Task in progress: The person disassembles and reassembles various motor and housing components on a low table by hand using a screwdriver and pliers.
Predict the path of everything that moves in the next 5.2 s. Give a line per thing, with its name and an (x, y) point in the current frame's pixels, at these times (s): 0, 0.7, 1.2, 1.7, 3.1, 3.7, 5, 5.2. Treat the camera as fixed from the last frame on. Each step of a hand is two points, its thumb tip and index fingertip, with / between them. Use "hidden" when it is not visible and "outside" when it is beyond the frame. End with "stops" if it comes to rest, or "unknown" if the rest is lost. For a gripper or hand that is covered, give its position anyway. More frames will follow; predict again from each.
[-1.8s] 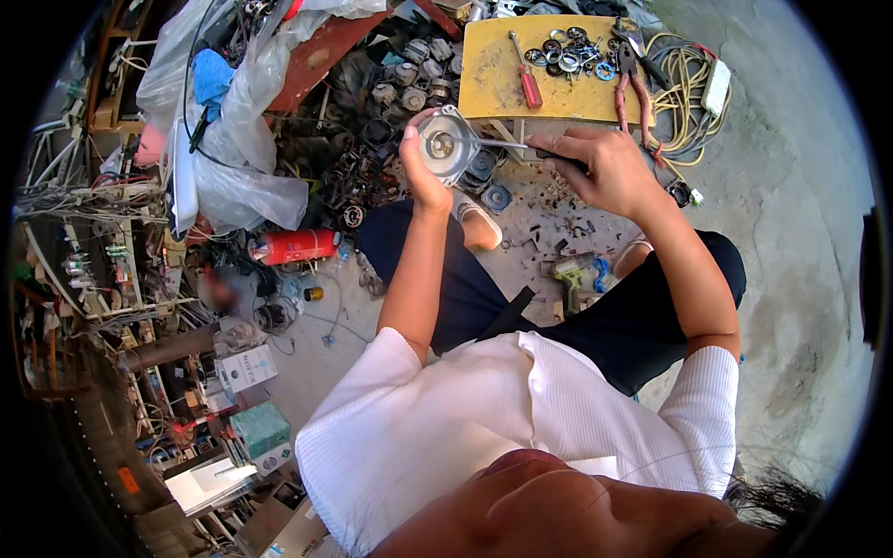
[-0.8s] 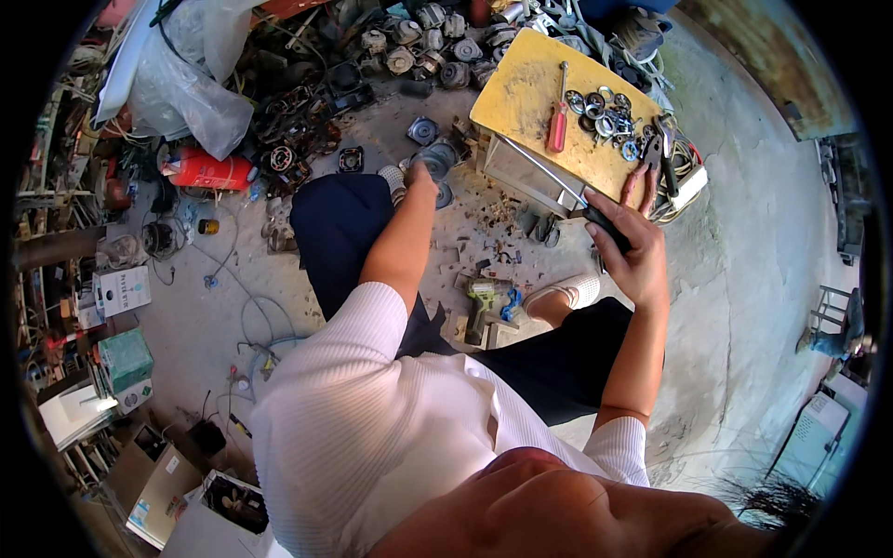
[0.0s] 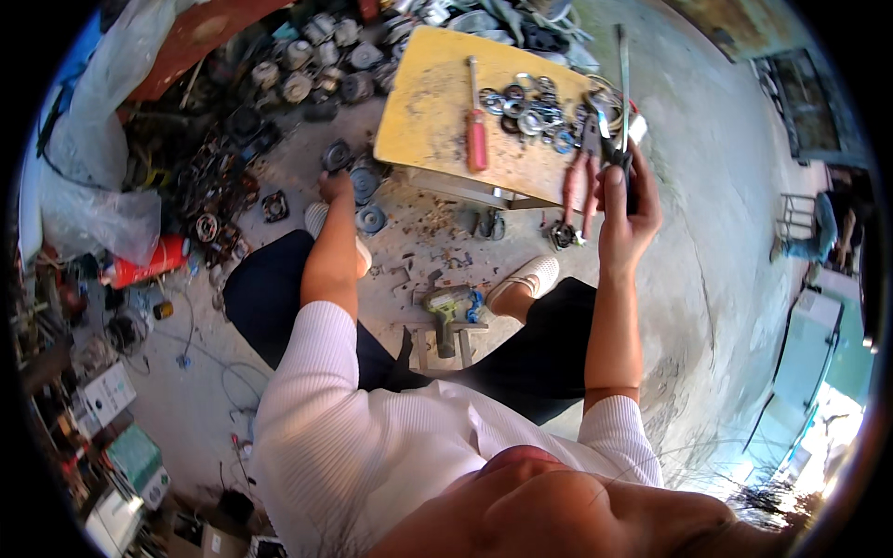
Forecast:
black-handled screwdriver: (624, 133) (593, 151) (576, 146) (577, 154) stops
left hand: (337, 170)/(321, 174) (342, 72)/(332, 52) (438, 135)/(443, 102) (465, 284)/(474, 259) (451, 339)/(465, 322) (454, 304)/(469, 284) (356, 116)/(340, 81) (358, 110)/(349, 74)
right hand: (612, 167)/(619, 140) (582, 165)/(590, 162) (578, 148)/(591, 144) (466, 161)/(474, 149) (434, 269)/(431, 250) (457, 252)/(451, 229) (452, 278)/(444, 257) (448, 265)/(438, 233)

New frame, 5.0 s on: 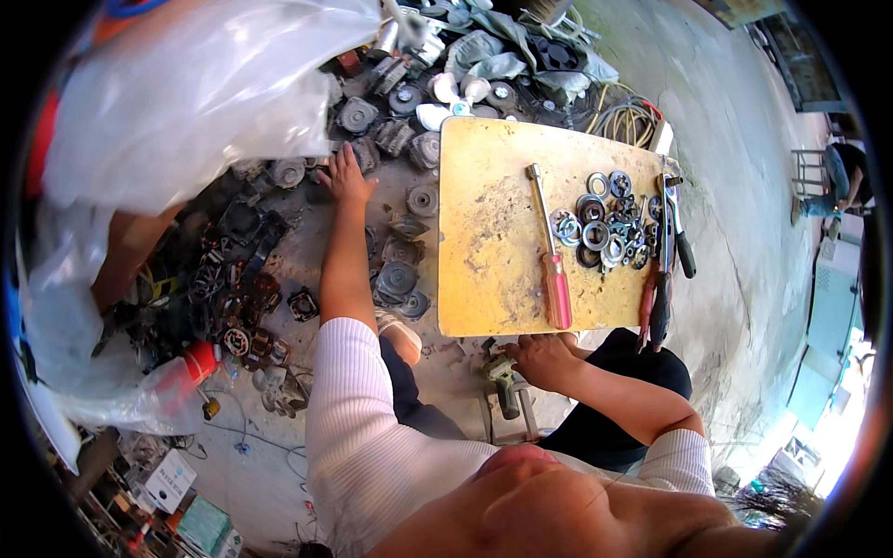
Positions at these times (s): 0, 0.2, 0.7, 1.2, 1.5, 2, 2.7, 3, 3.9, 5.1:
black-handled screwdriver: (664, 268) (664, 268) (664, 268) (664, 268) (664, 268) (664, 268) (664, 268) (664, 268) (664, 255) (568, 400)
gray ribbed electric motor: (363, 153) (363, 153) (352, 190) (322, 312) (410, 387) (480, 424) (465, 423) (453, 400) (501, 295) (476, 283)
left hand: (373, 181)/(346, 143) (374, 173)/(355, 133) (363, 210)/(330, 175) (300, 330)/(299, 287) (374, 411)/(377, 355) (475, 447)/(442, 387) (472, 448)/(413, 394) (455, 426)/(408, 368) (515, 320)/(454, 250) (498, 313)/(441, 228)
right hand: (519, 366)/(507, 344) (515, 360)/(502, 330) (518, 355)/(505, 334) (502, 363)/(502, 356) (509, 383)/(506, 361) (567, 381)/(564, 375) (518, 414)/(511, 395) (540, 375)/(551, 354) (642, 258)/(658, 249) (568, 402)/(556, 364)

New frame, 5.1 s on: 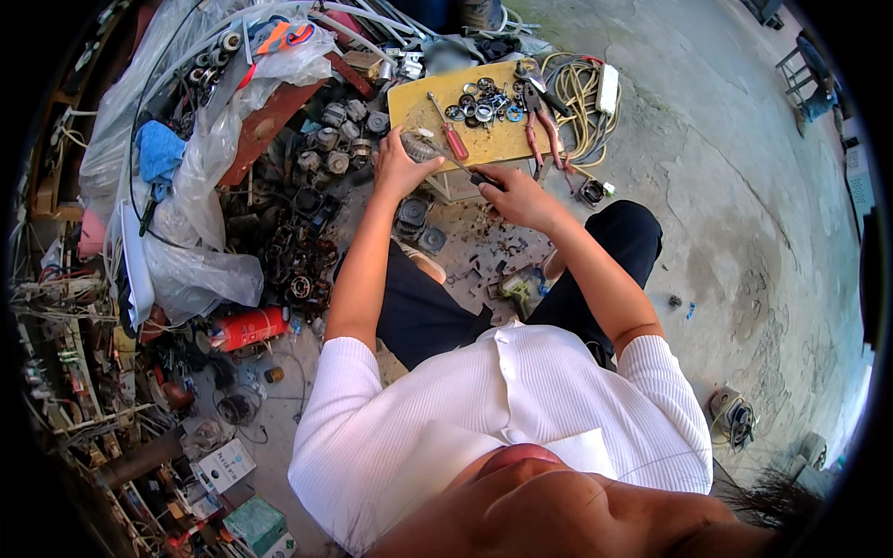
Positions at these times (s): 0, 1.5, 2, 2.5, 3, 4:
black-handled screwdriver: (467, 170) (457, 172) (459, 174) (460, 163) (457, 152) (446, 154)
right hand: (483, 187)/(475, 174) (473, 196)/(461, 174) (475, 200)/(465, 177) (475, 182)/(462, 163) (474, 165)/(459, 150) (460, 169)/(447, 152)

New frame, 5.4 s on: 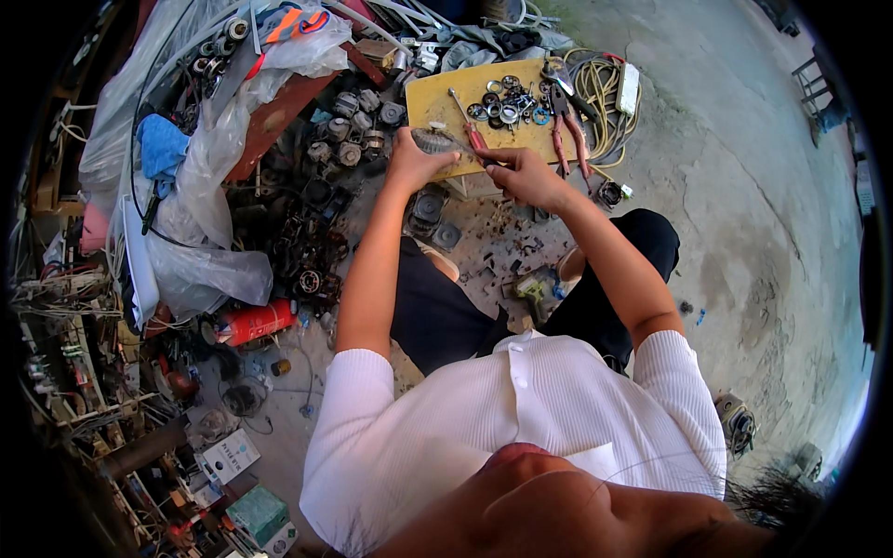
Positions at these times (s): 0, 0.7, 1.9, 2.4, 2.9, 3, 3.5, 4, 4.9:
black-handled screwdriver: (477, 155) (482, 168) (554, 164) (529, 125) (512, 131) stops
red-handled pliers: (567, 127) (567, 127) (567, 127) (567, 127) (566, 115) (565, 120) (533, 136) (475, 153) (441, 154)
right hand: (490, 172)/(477, 155) (486, 170)/(474, 153) (541, 170)/(547, 154) (540, 132)/(553, 113) (556, 127)/(580, 127) (563, 117)/(572, 130) (546, 129)/(536, 129) (521, 162)/(519, 155) (476, 148)/(499, 144)

